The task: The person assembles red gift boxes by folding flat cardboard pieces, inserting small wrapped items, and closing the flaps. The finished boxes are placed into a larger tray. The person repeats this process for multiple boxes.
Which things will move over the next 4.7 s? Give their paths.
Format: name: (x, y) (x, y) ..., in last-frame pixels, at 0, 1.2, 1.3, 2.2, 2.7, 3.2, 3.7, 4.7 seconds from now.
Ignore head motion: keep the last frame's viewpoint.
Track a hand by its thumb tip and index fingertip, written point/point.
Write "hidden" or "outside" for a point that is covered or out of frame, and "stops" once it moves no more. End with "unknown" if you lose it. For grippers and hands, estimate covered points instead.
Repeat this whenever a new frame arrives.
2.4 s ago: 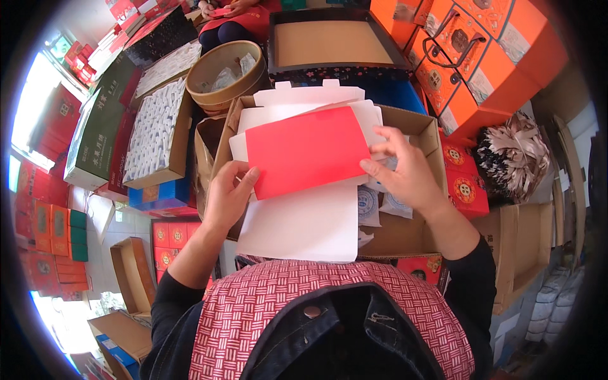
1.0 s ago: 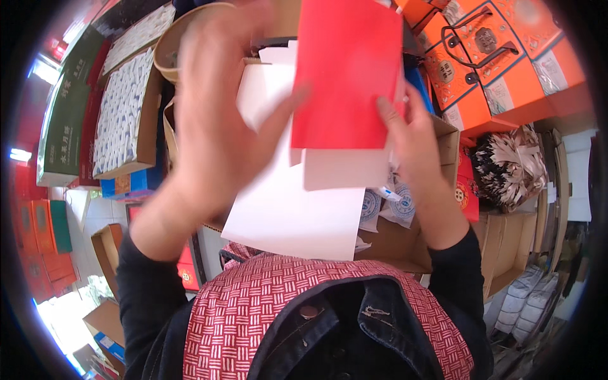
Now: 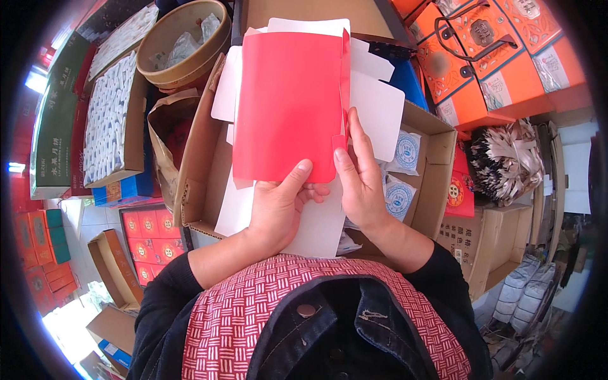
red cardboard gift box: (291, 106) (281, 109) (280, 110) (273, 113) (268, 115) (269, 115) (267, 116) (298, 86)
left hand: (306, 160)/(311, 153) (295, 161)/(305, 157) (295, 162)/(306, 158) (305, 167)/(313, 158) (313, 173)/(317, 162) (315, 175)/(318, 162) (317, 176)/(320, 166) (235, 92)/(245, 82)
right hand: (339, 152)/(352, 113) (339, 144)/(346, 110) (339, 145)/(343, 111) (343, 153)/(338, 125) (339, 156)/(330, 146) (337, 156)/(334, 148) (325, 164)/(328, 152) (342, 105)/(375, 83)

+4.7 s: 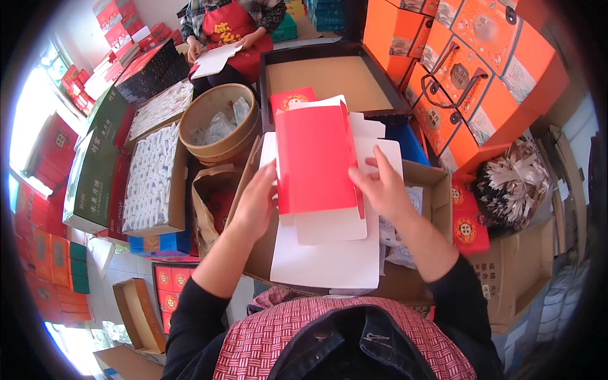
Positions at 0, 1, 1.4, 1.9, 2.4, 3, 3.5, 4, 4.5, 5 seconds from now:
red cardboard gift box: (317, 161) (336, 205) (342, 214) (349, 219) stops
left hand: (271, 167)/(277, 160) (310, 145)/(316, 145) (314, 164)/(299, 154) (328, 171)/(312, 145) (327, 170)/(315, 145) (319, 164)/(318, 159) (314, 164)/(315, 160) (321, 169)/(320, 162) (339, 188)/(327, 151) (345, 194)/(324, 142)
right hand: (351, 173)/(377, 151) (362, 149)/(352, 138) (374, 159)/(377, 148) (336, 167)/(335, 161) (337, 159)/(333, 161) (378, 155)/(366, 151) (392, 157)/(384, 140) (389, 163)/(381, 157) (381, 158)/(384, 162) (354, 156)/(355, 155)

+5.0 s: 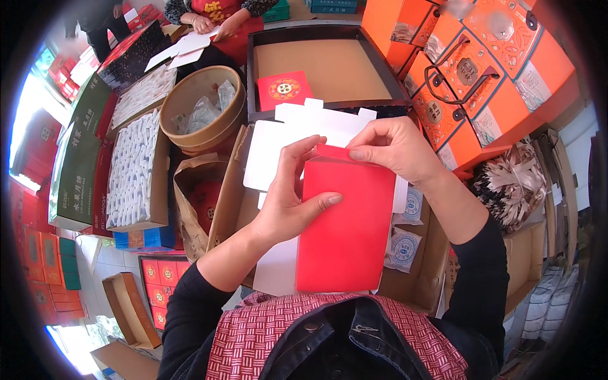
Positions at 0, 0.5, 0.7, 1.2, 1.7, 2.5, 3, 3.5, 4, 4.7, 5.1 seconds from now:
red cardboard gift box: (345, 224) (346, 229) (347, 230) (344, 231) (330, 192) (326, 162) (335, 143) (345, 210) (336, 242) (331, 238) (327, 236)
left hand: (340, 200)/(318, 139) (348, 198)/(328, 154) (336, 189)/(325, 162) (332, 183)/(319, 166) (270, 132)/(270, 137) (256, 178)/(272, 171) (267, 180)/(284, 167) (246, 209)/(254, 171) (299, 199)/(296, 159) (301, 196)/(307, 181) (301, 201)/(284, 168)
right hand: (352, 156)/(353, 155) (351, 165)/(349, 165) (368, 165)/(357, 159) (380, 165)/(365, 159) (367, 178)/(358, 161) (425, 264)/(424, 250) (540, 113)/(525, 91) (369, 214)/(411, 156) (368, 232)/(395, 168) (354, 154)/(350, 165) (323, 185)/(303, 174)

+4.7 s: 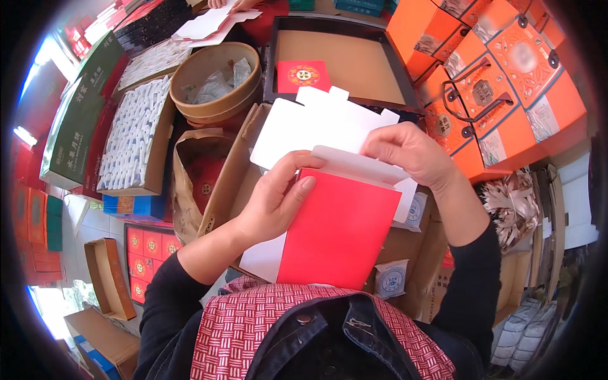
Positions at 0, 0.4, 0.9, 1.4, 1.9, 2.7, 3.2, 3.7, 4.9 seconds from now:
red cardboard gift box: (336, 228) (328, 221) (332, 223) (343, 227) (341, 227) (329, 236) (326, 229) (383, 47) hidden
red cardboard gift box: (309, 157) (309, 157) (309, 157) (309, 157) (309, 157) (309, 157) (309, 157) (309, 157) (329, 193)
left hand: (312, 181)/(320, 167) (311, 186)/(300, 150) (315, 184)/(315, 159) (308, 184)/(312, 167) (309, 186)/(310, 168) (333, 196)/(329, 176) (297, 150)/(304, 158) (312, 177)/(317, 183) (282, 215)/(291, 206)
right hand: (372, 148)/(365, 158) (338, 173)/(318, 159) (340, 163)/(328, 159) (376, 176)/(363, 169) (410, 177)/(387, 168) (394, 196)/(379, 190) (352, 190)/(347, 169) (390, 69)/(394, 61) (367, 266)/(360, 247)

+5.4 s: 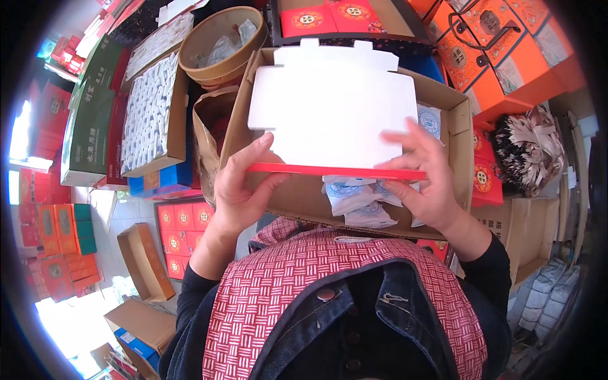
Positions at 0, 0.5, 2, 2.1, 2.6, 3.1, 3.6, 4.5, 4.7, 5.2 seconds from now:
red cardboard gift box: (333, 123) (334, 131) (339, 166) (336, 166) (337, 167) (338, 164) (338, 167) (334, 162) (333, 162) (329, 160)
left hand: (282, 178)/(265, 133) (298, 192)/(303, 175) (310, 158)/(316, 152) (309, 158)/(315, 152) (311, 162)/(314, 153) (309, 161)/(313, 153) (315, 166)/(316, 154) (296, 148)/(303, 145) (290, 146)/(300, 143) (286, 146)/(297, 141)
right hand: (387, 180)/(385, 153) (382, 190)/(374, 179) (336, 140)/(305, 111) (330, 139)/(299, 112) (317, 147)/(294, 114) (315, 133)/(292, 115) (313, 134)/(291, 118) (332, 141)/(306, 133) stops

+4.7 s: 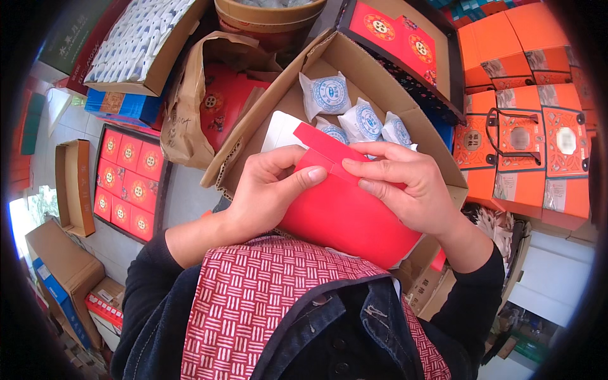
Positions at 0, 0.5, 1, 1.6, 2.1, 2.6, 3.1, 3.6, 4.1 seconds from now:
red cardboard gift box: (348, 199) (346, 197) (341, 197) (341, 197) (341, 197) (357, 186) (399, 107) (384, 110) (370, 110)
left hand: (322, 169)/(328, 167) (319, 169)/(328, 165) (318, 167)/(326, 163) (316, 167)/(323, 165) (315, 167)/(322, 163) (335, 130)/(329, 137) (393, 237)/(392, 228) (370, 181)/(366, 173) (368, 168)/(367, 148)
right hand: (368, 186)/(350, 166) (366, 184)/(349, 164) (363, 185)/(344, 168) (359, 184)/(342, 167) (357, 184)/(337, 168) (408, 243)/(408, 133) (405, 161)/(417, 137) (387, 167)/(403, 134) (391, 159)/(397, 134)

